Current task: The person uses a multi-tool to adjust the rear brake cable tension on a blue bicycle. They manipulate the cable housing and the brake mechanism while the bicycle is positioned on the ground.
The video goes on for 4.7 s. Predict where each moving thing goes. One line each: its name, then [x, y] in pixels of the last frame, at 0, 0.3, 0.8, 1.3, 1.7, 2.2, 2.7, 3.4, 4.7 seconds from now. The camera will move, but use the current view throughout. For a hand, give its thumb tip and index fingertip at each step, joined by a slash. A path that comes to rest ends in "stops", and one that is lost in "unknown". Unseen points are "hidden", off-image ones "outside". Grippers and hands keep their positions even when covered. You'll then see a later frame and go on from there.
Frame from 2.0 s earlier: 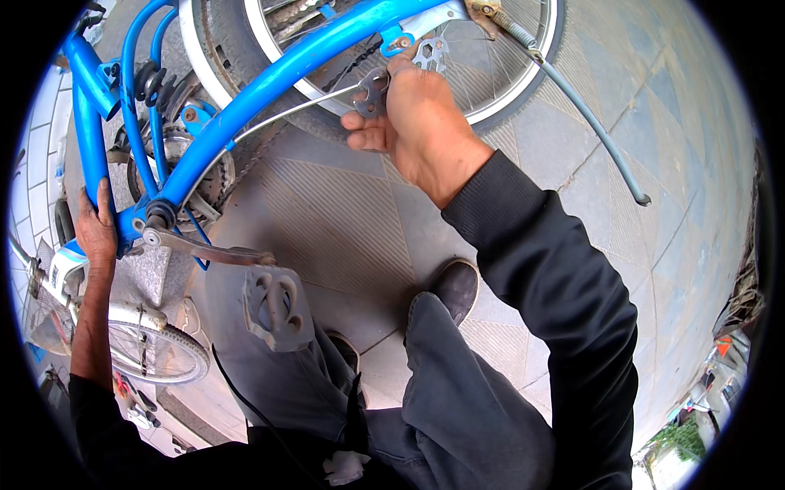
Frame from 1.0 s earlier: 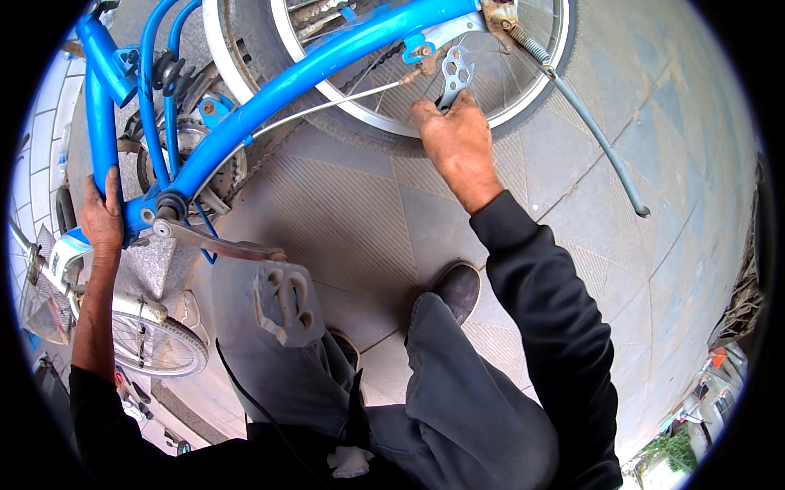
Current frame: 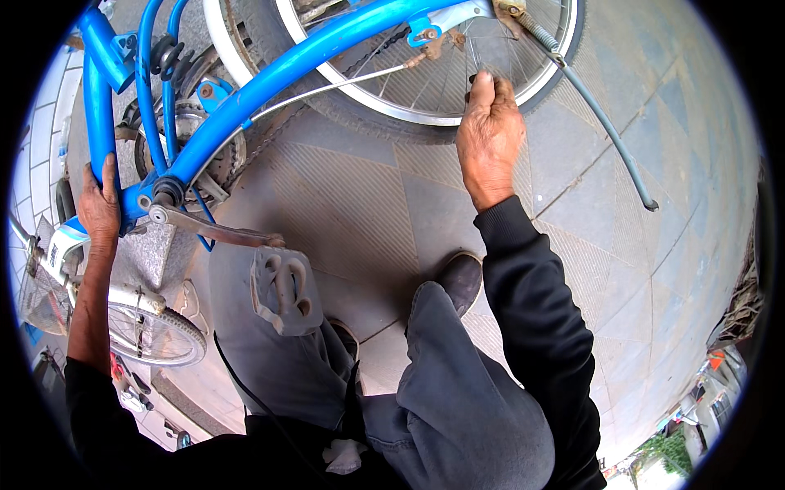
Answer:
flat silver multi-hole wrench: [475, 81] [470, 75] [445, 76] [442, 79] [449, 81] [450, 76] [449, 71] [449, 79] [468, 77]
left hand: [110, 163]/[88, 165] [111, 167]/[88, 164] [109, 169]/[88, 163] [108, 171]/[90, 161] [109, 162]/[90, 164] [112, 160]/[93, 164] [112, 161]/[92, 162] [108, 161]/[86, 163] [122, 149]/[104, 155]
right hand: [483, 79]/[478, 89] [466, 73]/[467, 83] [449, 64]/[431, 81] [445, 65]/[424, 88] [428, 74]/[432, 90] [420, 89]/[451, 89] [420, 89]/[459, 82] [421, 100]/[454, 95] [448, 85]/[455, 93]

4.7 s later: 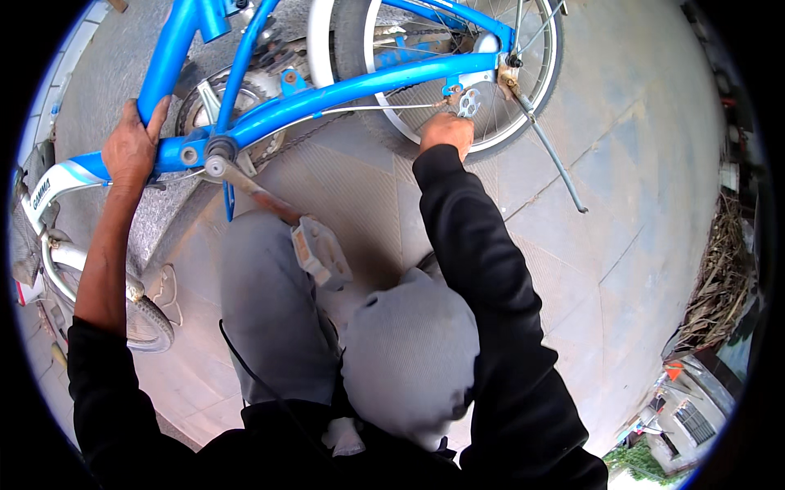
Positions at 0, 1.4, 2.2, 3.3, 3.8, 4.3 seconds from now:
flat silver multi-hole wrench: [464, 113] [466, 110] [467, 111] [474, 159] [479, 175] [473, 139]
left hand: [165, 104]/[137, 106] [162, 108]/[132, 104] [163, 108]/[134, 107] [169, 100]/[140, 106] [148, 122]/[117, 103] [132, 128]/[113, 110]
right hand: [449, 117]/[452, 123] [454, 117]/[453, 123] [456, 115]/[454, 123] [449, 146]/[458, 168] [466, 173]/[467, 180] [462, 137]/[462, 147]

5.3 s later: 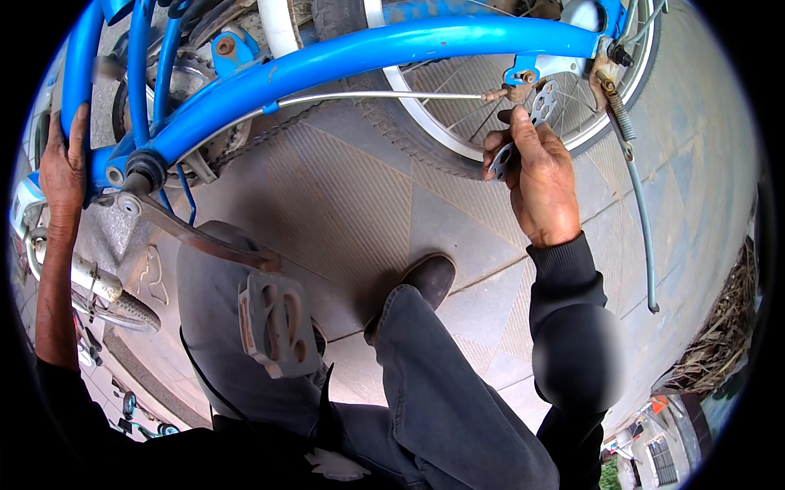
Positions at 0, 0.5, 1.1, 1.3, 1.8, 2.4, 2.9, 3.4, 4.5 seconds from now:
flat silver multi-hole wrench: [525, 127] [517, 127] [538, 130] [549, 155] [548, 164] [563, 145] [564, 141] [551, 134] [548, 116]
right hand: [522, 113]/[502, 126] [523, 99]/[490, 118] [529, 125]/[520, 140] [541, 143]/[527, 150] [556, 148]/[528, 150] [578, 148]/[547, 161] [571, 151]/[553, 151] [543, 143]/[550, 136] [539, 125]/[557, 102]

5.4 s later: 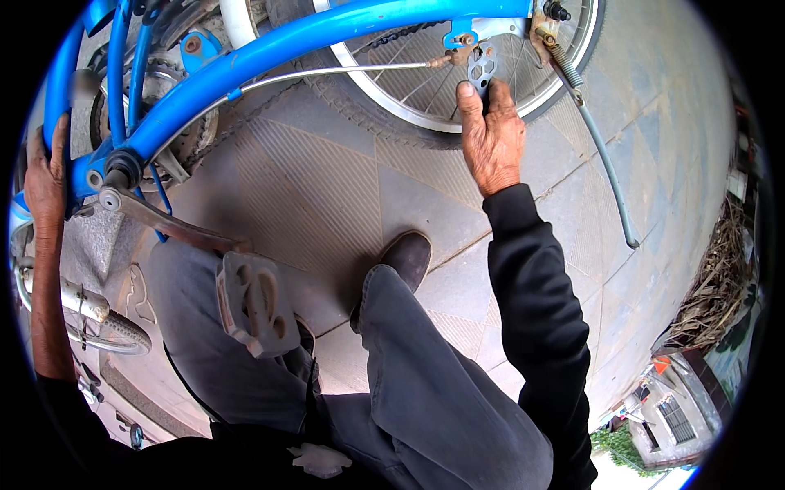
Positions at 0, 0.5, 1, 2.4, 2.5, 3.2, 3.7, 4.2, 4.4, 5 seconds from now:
right hand: [451, 91]/[480, 102] [427, 76]/[472, 96] [443, 61]/[474, 95] [468, 86]/[486, 92] [469, 86]/[487, 92] [480, 82]/[493, 92] [479, 85]/[495, 92] [470, 80]/[488, 92] [471, 85]/[490, 86] [475, 82]/[488, 79]

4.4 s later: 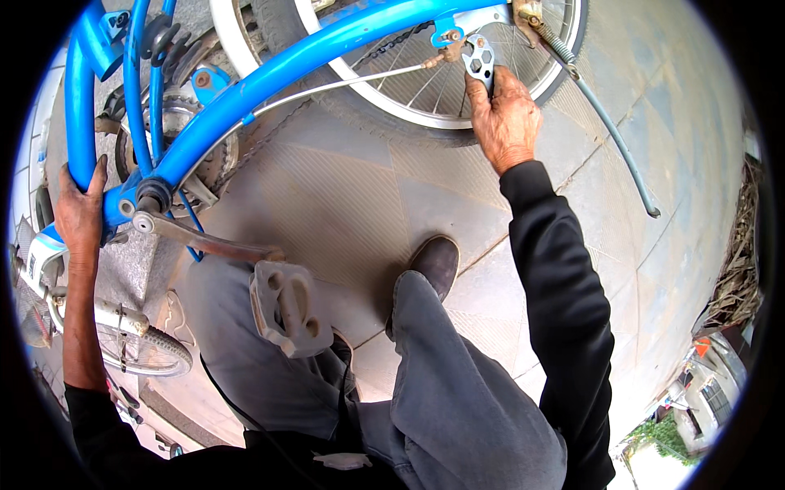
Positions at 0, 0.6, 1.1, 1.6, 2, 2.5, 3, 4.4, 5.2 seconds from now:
flat silver multi-hole wrench: [486, 78] [476, 76] [481, 79] [485, 78] [474, 74] [508, 79] [490, 84] [526, 71] [496, 179]
right hand: [471, 82]/[489, 81] [475, 80]/[487, 74] [464, 84]/[495, 64] [485, 92]/[507, 75] [470, 83]/[485, 68] [489, 72]/[497, 94] [476, 89]/[498, 78] [534, 86]/[531, 56] [511, 189]/[473, 145]

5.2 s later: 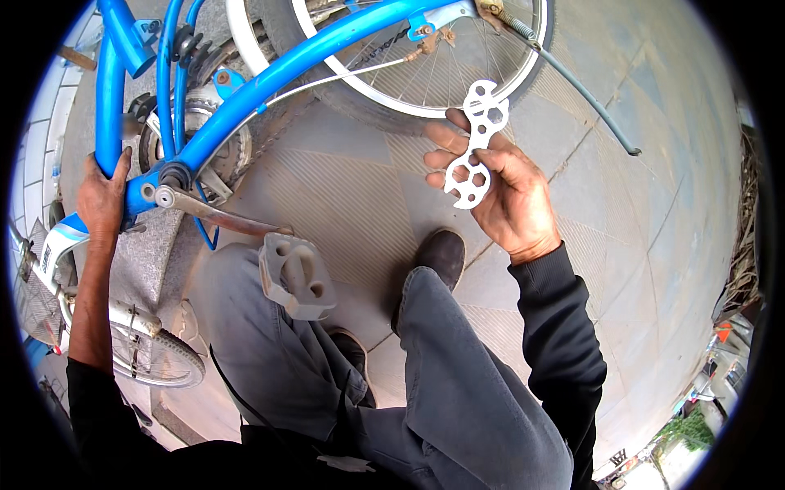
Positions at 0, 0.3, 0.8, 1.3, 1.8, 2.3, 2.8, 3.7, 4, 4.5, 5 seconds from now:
flat silver multi-hole wrench: [477, 145] [475, 126] [481, 72] [472, 66] [454, 69] [460, 71] [452, 69] [458, 68] [453, 70] [461, 67] [463, 66]
right hand: [490, 149]/[453, 119] [502, 104]/[451, 119] [474, 76]/[486, 58] [465, 73]/[480, 49] [444, 74]/[465, 62] [450, 76]/[474, 59] [440, 76]/[464, 50] [452, 78]/[469, 44] [441, 79]/[463, 52] [459, 82]/[471, 42] [463, 81]/[475, 43]

